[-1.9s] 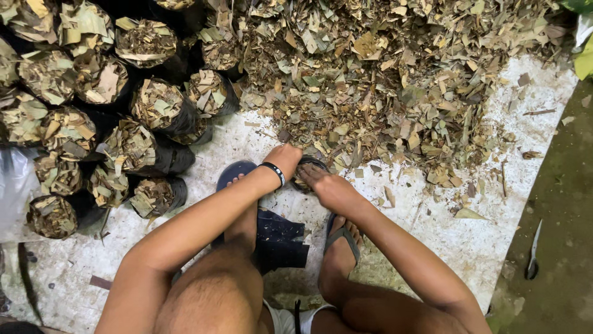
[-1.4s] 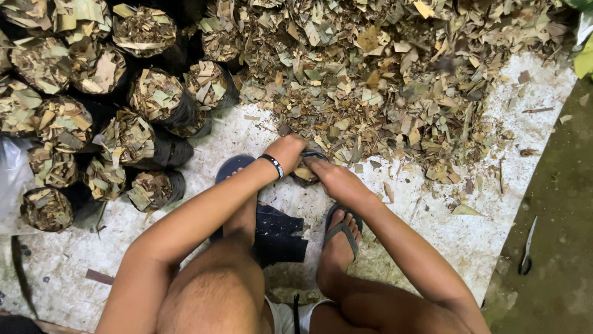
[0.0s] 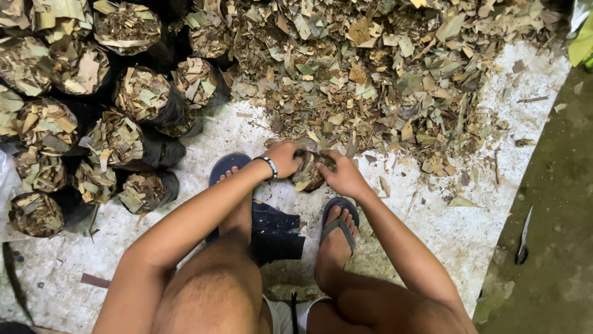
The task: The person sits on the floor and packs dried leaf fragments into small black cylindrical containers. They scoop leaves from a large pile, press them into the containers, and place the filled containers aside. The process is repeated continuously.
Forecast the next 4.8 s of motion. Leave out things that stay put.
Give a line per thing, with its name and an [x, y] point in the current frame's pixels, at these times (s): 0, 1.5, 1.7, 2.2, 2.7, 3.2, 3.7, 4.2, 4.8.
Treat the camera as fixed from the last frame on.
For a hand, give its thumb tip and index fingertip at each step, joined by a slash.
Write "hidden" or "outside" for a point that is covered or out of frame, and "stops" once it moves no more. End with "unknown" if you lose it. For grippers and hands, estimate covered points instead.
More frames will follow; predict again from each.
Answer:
small black plastic planting bag: [309, 171] [305, 173] [303, 168] [303, 159] [294, 165] [298, 165] [299, 170] stops
left hand: [300, 160]/[303, 150] [316, 162]/[312, 153] [309, 160]/[310, 153] [292, 154]/[290, 140] [286, 155]/[281, 155] [288, 150]/[289, 159] [288, 164]/[276, 167] [292, 167]/[291, 166] [289, 185]/[279, 186]
right hand: [319, 165]/[322, 154] [319, 167]/[316, 164] [319, 170]/[314, 166] [329, 172]/[327, 174] [300, 185]/[288, 157] [298, 189]/[292, 153] [297, 197]/[292, 161] [293, 208]/[295, 172] [313, 179]/[298, 168]

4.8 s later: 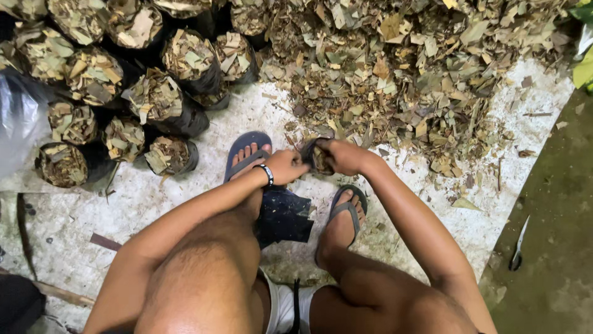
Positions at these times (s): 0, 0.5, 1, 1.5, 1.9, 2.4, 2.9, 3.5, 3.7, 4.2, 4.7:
left hand: [307, 167]/[296, 168] [316, 153]/[301, 159] [312, 160]/[303, 165] [311, 165]/[301, 166] [308, 158]/[298, 162] [310, 163]/[305, 171] [311, 164]/[300, 164] [306, 160]/[295, 162] [303, 158]/[290, 155] [317, 146]/[310, 129] [315, 150]/[308, 133]
right hand: [332, 163]/[317, 152] [318, 158]/[314, 146] [316, 162]/[322, 151] [317, 157]/[318, 140] [321, 165]/[317, 149] [317, 166]/[310, 141] [314, 163]/[318, 141] [326, 164]/[315, 151] [329, 165]/[320, 154] [330, 156]/[339, 156] [333, 157]/[330, 159]

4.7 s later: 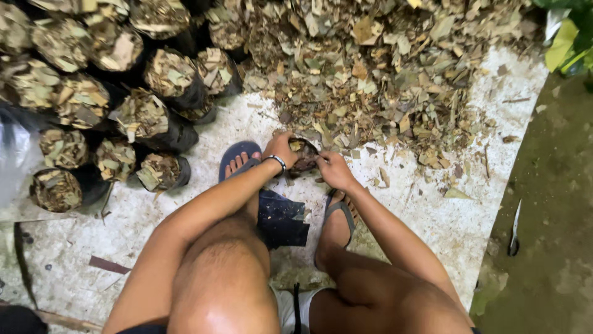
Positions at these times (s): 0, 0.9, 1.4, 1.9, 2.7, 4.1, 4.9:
small black plastic planting bag: [302, 156] outside stops
dark blue flip-flop with grey straps: [239, 168] [311, 217] [420, 250] [434, 230] [342, 216] hidden hidden
dark blue flip-flop with grey straps: [337, 220] [337, 220] [337, 220] [337, 220] [337, 220] [337, 220] [372, 194]
left hand: [301, 154]/[293, 139] [339, 253]/[327, 243] [338, 252]/[328, 239] [321, 258]/[333, 242] [342, 288]/[351, 268] [280, 101]/[266, 93] [268, 99]/[260, 98]
right hand: [317, 159]/[316, 161] [331, 193]/[328, 191] [448, 221]/[458, 224] [456, 212]/[460, 214] [369, 189]/[366, 183] [368, 161]/[364, 159] [404, 178]/[408, 168]

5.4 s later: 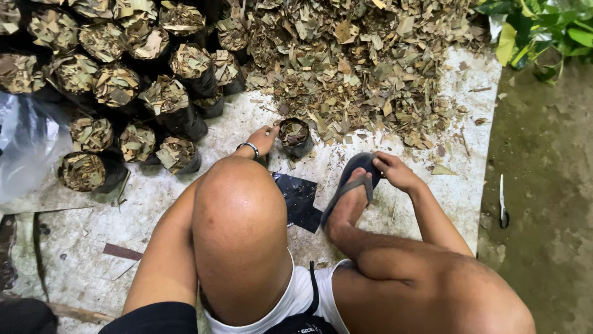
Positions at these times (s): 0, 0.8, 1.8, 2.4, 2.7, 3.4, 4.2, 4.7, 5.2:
small black plastic planting bag: [295, 136] [288, 153] [296, 158] [310, 136] [305, 133] [304, 150] [296, 158] stops
dark blue flip-flop with grey straps: [352, 188] [333, 188] stops
left hand: [278, 127]/[272, 130] [287, 139]/[285, 129] [299, 129]/[286, 128] [302, 125]/[297, 107] [302, 123]/[294, 104] [290, 145]/[290, 124] [285, 126]/[286, 126] [288, 133]/[286, 128] [291, 130]/[280, 136]
right hand: [375, 160]/[370, 160] [299, 147]/[307, 133] [294, 152]/[305, 128] [316, 120]/[318, 115] [309, 115]/[315, 113] [300, 133]/[314, 119] [295, 142]/[293, 124] [294, 139]/[292, 126] [291, 148]/[290, 128]

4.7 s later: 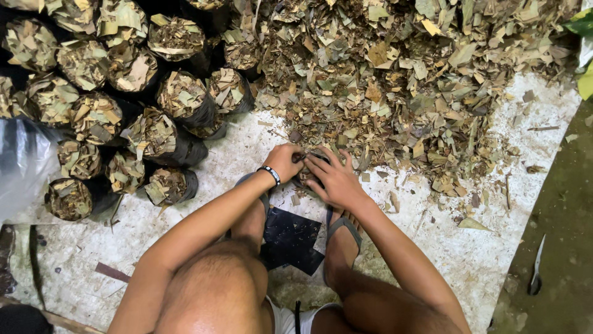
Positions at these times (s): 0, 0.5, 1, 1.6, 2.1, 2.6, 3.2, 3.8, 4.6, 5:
small black plastic planting bag: [310, 170] [311, 171] [313, 179] [313, 178] [313, 179] [314, 179] [319, 184] [315, 179] [313, 170] [306, 170]
handful of dried leaf fragments: hidden hidden hidden hidden hidden hidden hidden [356, 135] [325, 151] [312, 164]
left hand: [304, 162]/[302, 153] [308, 158]/[295, 160] [313, 167]/[306, 167] [292, 174]/[292, 170] [300, 174]/[299, 171] [305, 172]/[305, 169] [309, 196]/[303, 172] [311, 168]/[311, 159] [300, 159]/[302, 152] [292, 164]/[289, 159]
right hand: [308, 183]/[309, 162] [302, 195]/[306, 162] [301, 209]/[313, 174] [304, 212]/[310, 175] [299, 209]/[314, 179] [305, 203]/[314, 176] [317, 220]/[323, 191] [353, 163]/[336, 129] [320, 155]/[321, 139] [323, 193]/[309, 164]

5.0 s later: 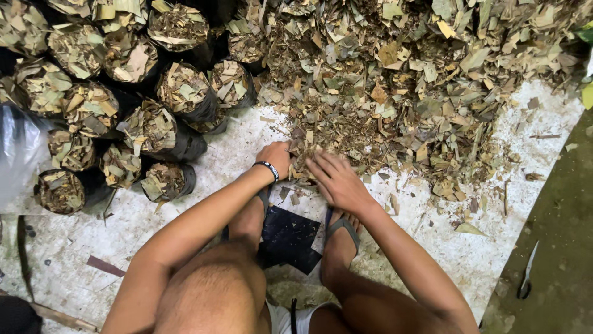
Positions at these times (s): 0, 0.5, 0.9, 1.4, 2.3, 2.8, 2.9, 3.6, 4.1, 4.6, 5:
left hand: [289, 160]/[286, 154] [292, 160]/[289, 162] [296, 157]/[291, 157] [294, 161]/[290, 160] [307, 152]/[315, 143] [308, 152]/[316, 148] [310, 151]/[316, 147] [295, 172]/[288, 170] [291, 165]/[290, 163] [290, 168]/[289, 164] [294, 173]/[282, 168]
right hand: [320, 191]/[308, 161] [306, 193]/[310, 172] [321, 174]/[313, 155] [306, 190]/[303, 162] [321, 173]/[329, 149] [302, 181]/[314, 159] [301, 179]/[316, 159] [315, 192]/[305, 177] [307, 176]/[302, 155] [313, 192]/[298, 169] [314, 191]/[300, 169]

